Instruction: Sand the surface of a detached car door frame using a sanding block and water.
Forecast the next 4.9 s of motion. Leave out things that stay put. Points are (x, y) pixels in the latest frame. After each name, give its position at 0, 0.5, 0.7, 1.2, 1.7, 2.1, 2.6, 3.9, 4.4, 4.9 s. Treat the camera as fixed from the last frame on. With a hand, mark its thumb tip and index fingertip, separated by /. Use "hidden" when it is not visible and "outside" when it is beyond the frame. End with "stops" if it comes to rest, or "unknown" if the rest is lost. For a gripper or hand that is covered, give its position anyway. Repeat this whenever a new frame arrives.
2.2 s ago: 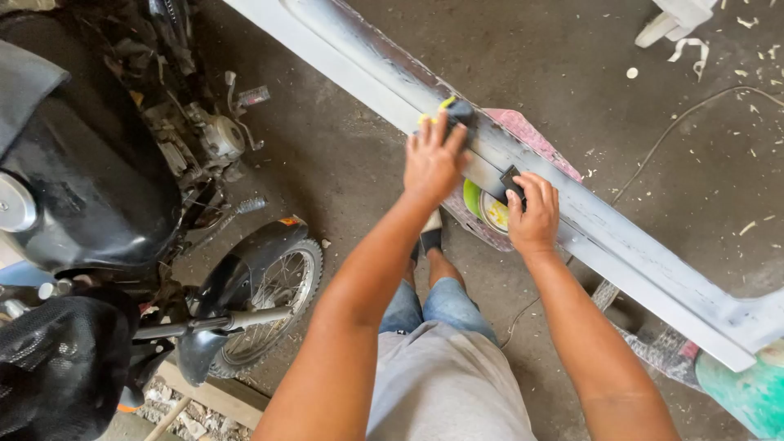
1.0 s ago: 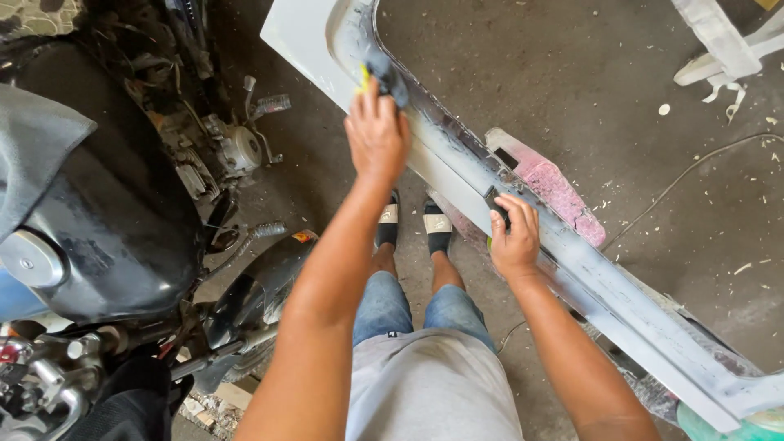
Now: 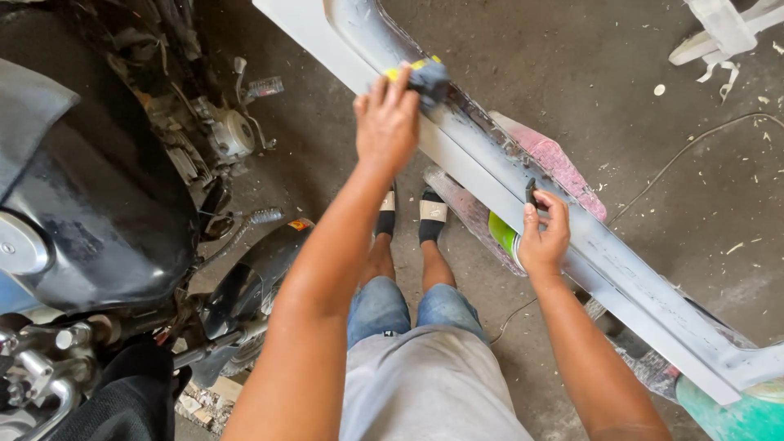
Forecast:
yellow and gray cloth: (421, 81) (507, 162) (514, 160) (496, 173) (454, 149) (451, 150) (451, 152) (436, 133) stops
small dark sanding block: (532, 194) (537, 161) (479, 163) (392, 101) (353, 93) (345, 85) (367, 110) (372, 112) (350, 93) (314, 50)
left hand: (409, 109)/(408, 102) (495, 193)/(495, 186) (477, 165)/(463, 135) (396, 98)/(391, 91) (391, 124)/(366, 88) (383, 116)/(357, 80) (403, 141)/(377, 103) (399, 139)/(375, 100) (388, 122)/(359, 86) (359, 73)/(322, 39)
right hand: (527, 206)/(536, 195) (535, 176)/(543, 165) (490, 166)/(487, 156) (480, 187)/(510, 157) (445, 146)/(457, 123) (444, 149)/(454, 125) (447, 149)/(454, 125) (425, 126)/(439, 106) stops

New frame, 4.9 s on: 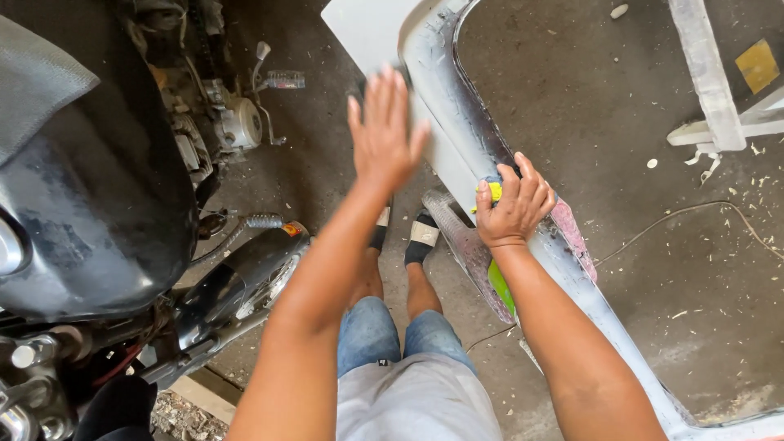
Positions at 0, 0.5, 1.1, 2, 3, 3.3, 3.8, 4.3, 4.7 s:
yellow and gray cloth: (492, 191) (493, 191) (497, 186) (499, 183) (500, 182) (498, 184) (499, 193) (496, 217) (548, 267)
small dark sanding block: (385, 83) (361, 31) (366, 8) hidden outside (356, 21) (350, 39) (429, 155) (484, 237)
left hand: (427, 118)/(396, 73) (406, 70)/(372, 23) (421, 50)/(376, 4) outside (468, 47)/outside (408, 62)/(367, 13) (408, 66)/(369, 25) (444, 193)/(439, 154) (490, 274)/(492, 234)
right hand: (482, 184)/(501, 167) (483, 181)/(502, 165) (484, 180)/(504, 164) (488, 178)/(507, 160) (489, 177)/(508, 161) (487, 178)/(507, 161) (487, 185)/(507, 169) (484, 218)/(501, 195) (526, 280)/(538, 262)

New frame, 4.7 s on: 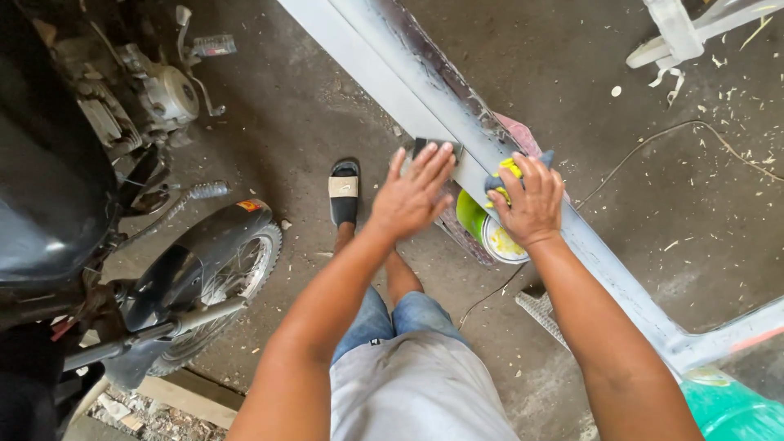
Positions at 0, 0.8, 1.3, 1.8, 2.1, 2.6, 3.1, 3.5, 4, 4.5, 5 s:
yellow and gray cloth: (512, 175) (525, 191) (524, 190) (521, 188) (519, 195) (456, 123) outside (409, 46) (535, 210) (563, 252) (563, 252)
small dark sanding block: (436, 151) (467, 182) (474, 198) (460, 179) (412, 118) (381, 89) (382, 97) (421, 129) (456, 156) (490, 192) (496, 223)
left hand: (450, 191)/(444, 145) (480, 234)/(488, 190) (480, 236)/(485, 195) (468, 227)/(478, 186) (433, 154)/(426, 111) (397, 139)/(394, 88) (405, 144)/(401, 95) (425, 174)/(436, 132) (463, 202)/(471, 162) (493, 225)/(490, 185) (498, 263)/(503, 218)
right hand: (492, 195)/(501, 171) (504, 201)/(519, 179) (506, 200)/(520, 179) (504, 200)/(518, 180) (507, 194)/(520, 179) (456, 135)/(467, 109) outside (421, 77)/(409, 59) (533, 230)/(535, 215) (548, 259)/(568, 255) (551, 256)/(569, 254)

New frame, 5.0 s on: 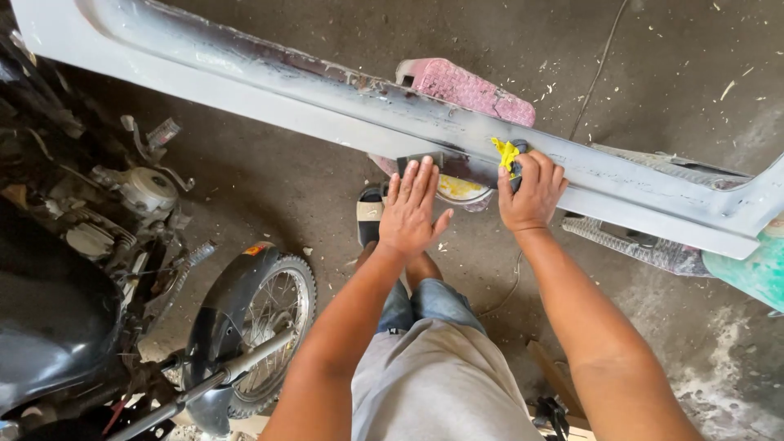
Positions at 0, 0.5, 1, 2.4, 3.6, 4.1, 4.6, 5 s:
yellow and gray cloth: (511, 158) (509, 159) (512, 159) (512, 159) (620, 241) (700, 245) (661, 220) (661, 220)
small dark sanding block: (419, 164) (418, 166) (388, 140) (351, 119) (571, 235) (628, 252) (648, 260) (735, 286)
left hand: (445, 202)/(421, 156) (444, 208)/(434, 165) (408, 181)/(399, 137) (344, 139)/(368, 122) (578, 243)/(592, 233) (621, 256)/(628, 248) (644, 262)/(647, 253) (721, 292)/(726, 279)
right hand: (502, 169)/(518, 157) (502, 169)/(519, 158) (504, 171)/(522, 159) (503, 172)/(521, 159) (631, 275)/(654, 256) (750, 250)/(737, 245) (685, 258)/(671, 243) (740, 302)/(734, 284)

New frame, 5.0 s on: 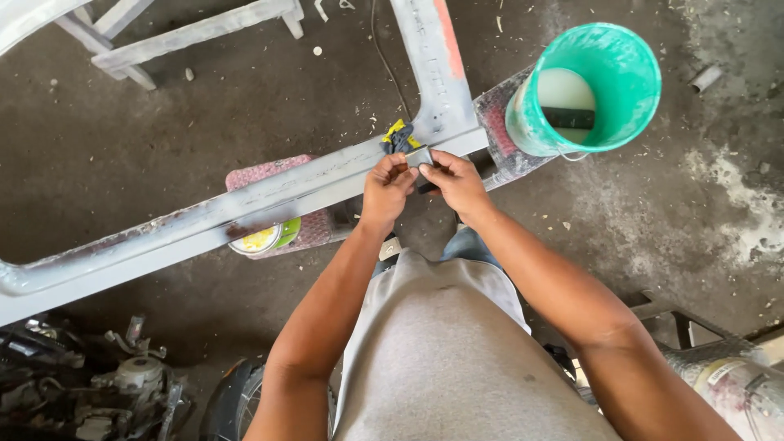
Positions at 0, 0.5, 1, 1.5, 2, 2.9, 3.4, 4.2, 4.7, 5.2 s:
yellow and gray cloth: (399, 138) (399, 138) (399, 138) (411, 140) (472, 125) (615, 121) (620, 121) (572, 99) (557, 105) (565, 121)
small dark sanding block: (418, 159) (498, 125) (541, 117) (552, 114) (555, 126) (625, 106) (635, 102) (576, 81) (606, 80) (648, 79)
left hand: (415, 170)/(413, 158) (493, 137)/(488, 123) (540, 134)/(524, 121) (431, 157)/(404, 132) (473, 134)/(458, 126) (598, 138)/(592, 123) (584, 136)/(580, 134) (574, 123)/(556, 113) (591, 114)/(572, 107) (542, 101)/(524, 111)
right hand: (423, 168)/(418, 158) (506, 134)/(500, 129) (552, 119)/(542, 116) (552, 111)/(542, 104) (556, 123)/(547, 121) (626, 107)/(619, 98) (635, 105)/(633, 94) (576, 82)/(575, 74) (530, 133)/(538, 123) (654, 82)/(639, 76)

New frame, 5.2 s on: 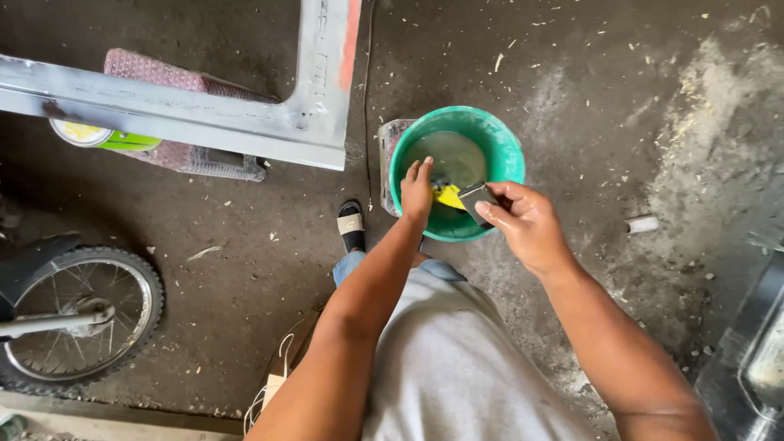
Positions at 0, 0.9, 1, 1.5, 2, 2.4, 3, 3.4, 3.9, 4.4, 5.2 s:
yellow and gray cloth: (446, 194) (455, 194) (456, 192) (390, 177) (275, 133) (298, 136) (232, 127) (148, 99) (119, 94) (115, 93) (133, 99)
small dark sanding block: (479, 202) (472, 183) (474, 184) (421, 170) (350, 151) (322, 152) (275, 147) (279, 146) (178, 137) (174, 139) (316, 167)
left hand: (427, 161)/(418, 161) (471, 190)/(459, 198) (468, 191)/(457, 196) (392, 166)/(394, 170) (301, 170)/(284, 133) (304, 169)/(312, 153) (242, 159)/(239, 130) (153, 120)/(147, 95) (129, 119)/(116, 90) (129, 117)/(114, 88) (154, 119)/(137, 96)
right hand: (480, 209)/(476, 194) (474, 182)/(469, 183) (472, 183)/(468, 180) (423, 166)/(421, 164) (348, 148)/(350, 145) (319, 157)/(330, 147) (276, 164)/(278, 147) (280, 161)/(279, 148) (185, 147)/(179, 139) (180, 153)/(177, 143) (307, 164)/(317, 165)

